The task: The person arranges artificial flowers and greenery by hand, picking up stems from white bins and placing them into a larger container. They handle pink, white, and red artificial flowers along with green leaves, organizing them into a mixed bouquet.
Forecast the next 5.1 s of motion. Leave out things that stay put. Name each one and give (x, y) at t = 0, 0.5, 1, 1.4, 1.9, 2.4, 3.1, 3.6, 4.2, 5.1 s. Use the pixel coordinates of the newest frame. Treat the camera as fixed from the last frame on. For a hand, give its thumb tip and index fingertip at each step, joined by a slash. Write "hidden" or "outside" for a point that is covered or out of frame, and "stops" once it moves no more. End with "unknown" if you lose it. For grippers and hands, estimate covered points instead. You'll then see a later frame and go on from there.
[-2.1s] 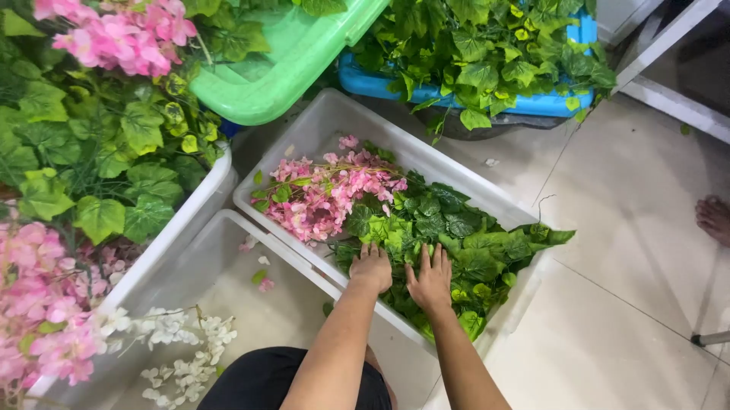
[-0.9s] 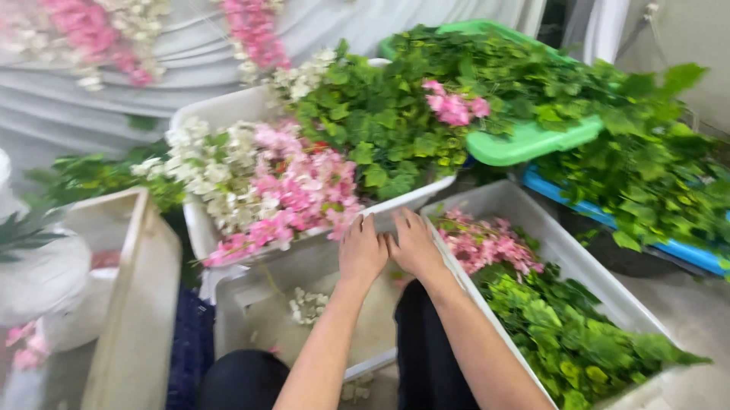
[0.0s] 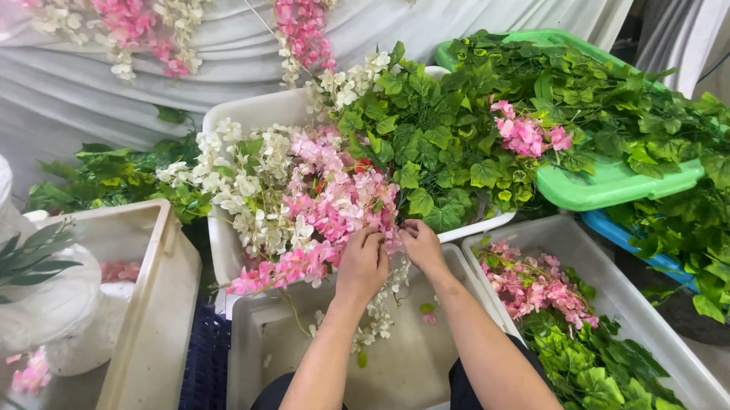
dark green artificial ivy sprig: hidden (416, 146) (418, 149) (420, 146) (425, 141) (440, 120) (417, 123) (391, 142) (341, 138) (343, 129)
left hand: (382, 250)/(383, 240) (397, 229)/(406, 213) (397, 232)/(396, 209) (402, 234)/(398, 205) (399, 228)/(402, 213) (383, 232)/(390, 223) (389, 273)/(392, 272) (380, 262)/(378, 256) (347, 244)/(355, 237) (355, 246)/(362, 242)
right hand: (399, 234)/(404, 223) (398, 215)/(393, 209) (395, 210)/(395, 207) (400, 204)/(395, 210) (403, 212)/(399, 211) (399, 226)/(396, 224) (415, 248)/(417, 247) (379, 265)/(392, 273) (365, 281)/(384, 296) (376, 262)/(370, 264)

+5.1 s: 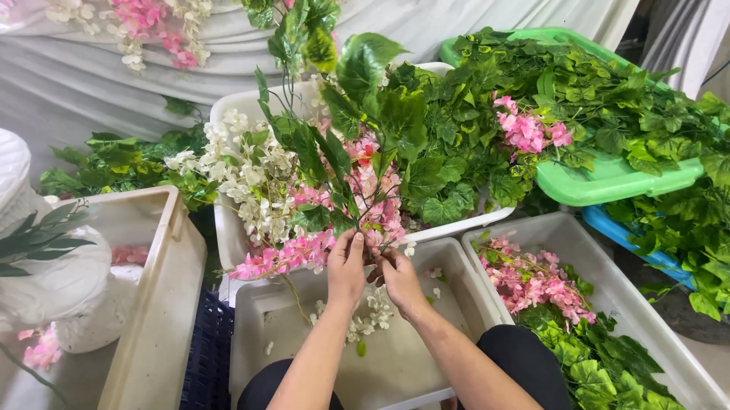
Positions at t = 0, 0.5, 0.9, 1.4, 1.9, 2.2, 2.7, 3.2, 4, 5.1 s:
dark green artificial ivy sprig: (348, 120) (353, 121) (369, 121) (362, 124) (377, 124) (365, 124) (380, 123) (397, 127) (400, 132) (395, 127)
left hand: (357, 237)/(364, 233) (359, 238)/(368, 232) (363, 239)/(374, 233) (364, 240)/(374, 234) (369, 243)/(379, 237) (366, 241)/(376, 236) (367, 243)/(378, 238) stops
right hand: (378, 253)/(372, 256) (383, 252)/(374, 259) (386, 248)/(376, 257) (385, 246)/(379, 259) (387, 246)/(381, 259) (385, 242)/(377, 250) (401, 231)/(393, 242) stops

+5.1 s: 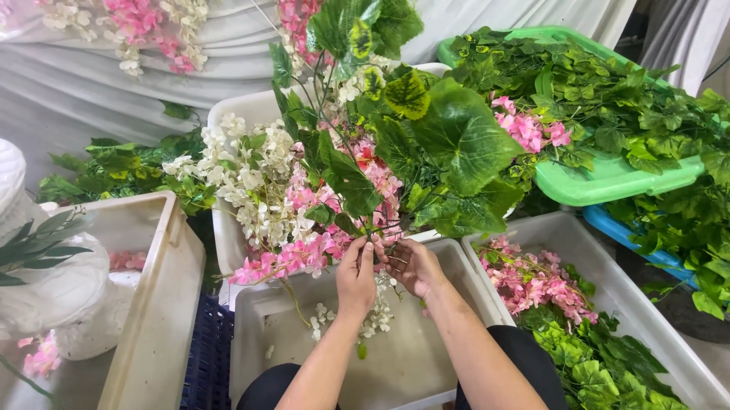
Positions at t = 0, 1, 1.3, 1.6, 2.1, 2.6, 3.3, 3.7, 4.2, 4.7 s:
dark green artificial ivy sprig: (390, 128) (421, 133) (409, 131) (416, 137) (390, 130) (386, 130) (379, 133) (362, 130) (390, 134) (373, 134)
left hand: (368, 247)/(378, 240) (374, 249)/(384, 242) (372, 247)/(383, 241) (367, 245)/(376, 238) (362, 245)/(371, 238) (360, 244)/(367, 237) (359, 244)/(366, 237) (355, 244)/(362, 238) (362, 245)/(370, 238) (355, 245)/(364, 239)
right hand: (399, 237)/(390, 241) (396, 237)/(386, 242) (396, 234)/(386, 239) (397, 238)/(386, 242) (395, 237)/(380, 238) (391, 241)/(389, 241) (389, 245)/(391, 244) stops

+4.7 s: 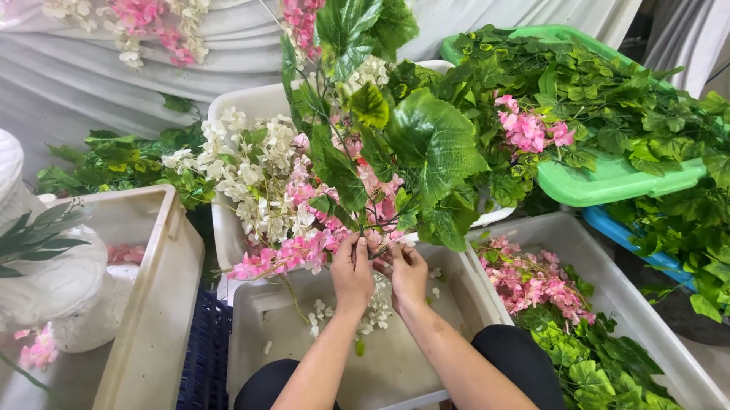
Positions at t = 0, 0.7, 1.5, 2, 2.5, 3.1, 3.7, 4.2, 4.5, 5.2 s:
dark green artificial ivy sprig: (379, 131) (376, 125) (432, 130) (437, 160) (463, 184) (666, 264) (672, 299) (645, 372) (611, 368) (613, 357)
left hand: (359, 242)/(367, 237) (364, 242)/(372, 237) (382, 246)/(387, 241) (393, 250)/(403, 250) (412, 263)/(415, 258) (542, 276)/(539, 273) (565, 293)/(565, 294) (550, 330)/(543, 326) (531, 347)/(535, 336) (557, 348)/(556, 330)
right hand: (391, 246)/(389, 248) (385, 249)/(388, 236) (396, 241)/(392, 232) (404, 244)/(396, 252) (438, 249)/(445, 219) (571, 259)/(600, 227) (613, 306)/(660, 292) (574, 361)/(589, 371) (553, 371)/(579, 374) (570, 368)/(595, 365)

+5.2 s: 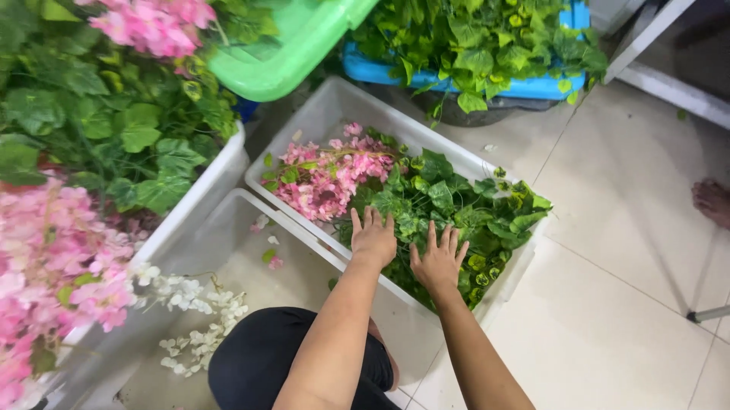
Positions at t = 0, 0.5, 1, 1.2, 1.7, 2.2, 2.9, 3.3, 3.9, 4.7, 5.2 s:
bright green artificial ivy sprig: hidden hidden hidden hidden hidden (120, 135) (120, 135) (112, 125) outside outside outside
left hand: (390, 237)/(387, 217) (355, 237)/(340, 208) (136, 321)/(110, 295) (88, 347)/(39, 326) (70, 329)/(56, 310) (128, 261)/(120, 239) (106, 261)/(116, 253) (105, 255)/(116, 253) (69, 289)/(74, 267) (85, 347)/(99, 326) (79, 348)/(85, 332)
right hand: (412, 243)/(432, 223) (362, 225)/(381, 194) (154, 295)/(165, 261) (98, 327)/(95, 295) (103, 298)/(87, 275) (124, 240)/(140, 211) (113, 218)/(133, 204) (141, 192)/(140, 196) (78, 257)/(86, 248) (95, 368)/(95, 360) (121, 368)/(125, 373)

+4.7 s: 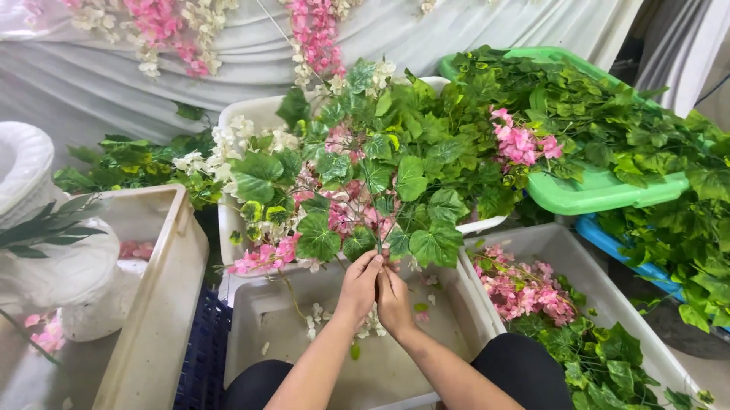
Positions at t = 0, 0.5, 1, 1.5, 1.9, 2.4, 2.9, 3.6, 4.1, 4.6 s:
bright green artificial ivy sprig: (354, 182) (331, 198) (319, 166) (331, 162) (335, 161) (362, 153) (311, 169) (292, 152) (356, 133) (413, 171)
left hand: (384, 259)/(394, 254) (366, 258)/(373, 253) (373, 257)/(380, 251) (375, 262)/(381, 256) (376, 265)/(382, 258) (366, 253)/(373, 242) (354, 245)/(366, 249) (335, 239)/(337, 247) (347, 240)/(348, 249) (373, 263)/(378, 258)
right hand: (377, 273)/(366, 271) (359, 286)/(355, 291) (365, 277)/(362, 291) (363, 279)/(361, 295) (364, 280)/(367, 298) (360, 279)/(358, 271) (361, 276)/(361, 258) (377, 251)/(374, 249) (396, 242)/(388, 235) (398, 244)/(393, 238)

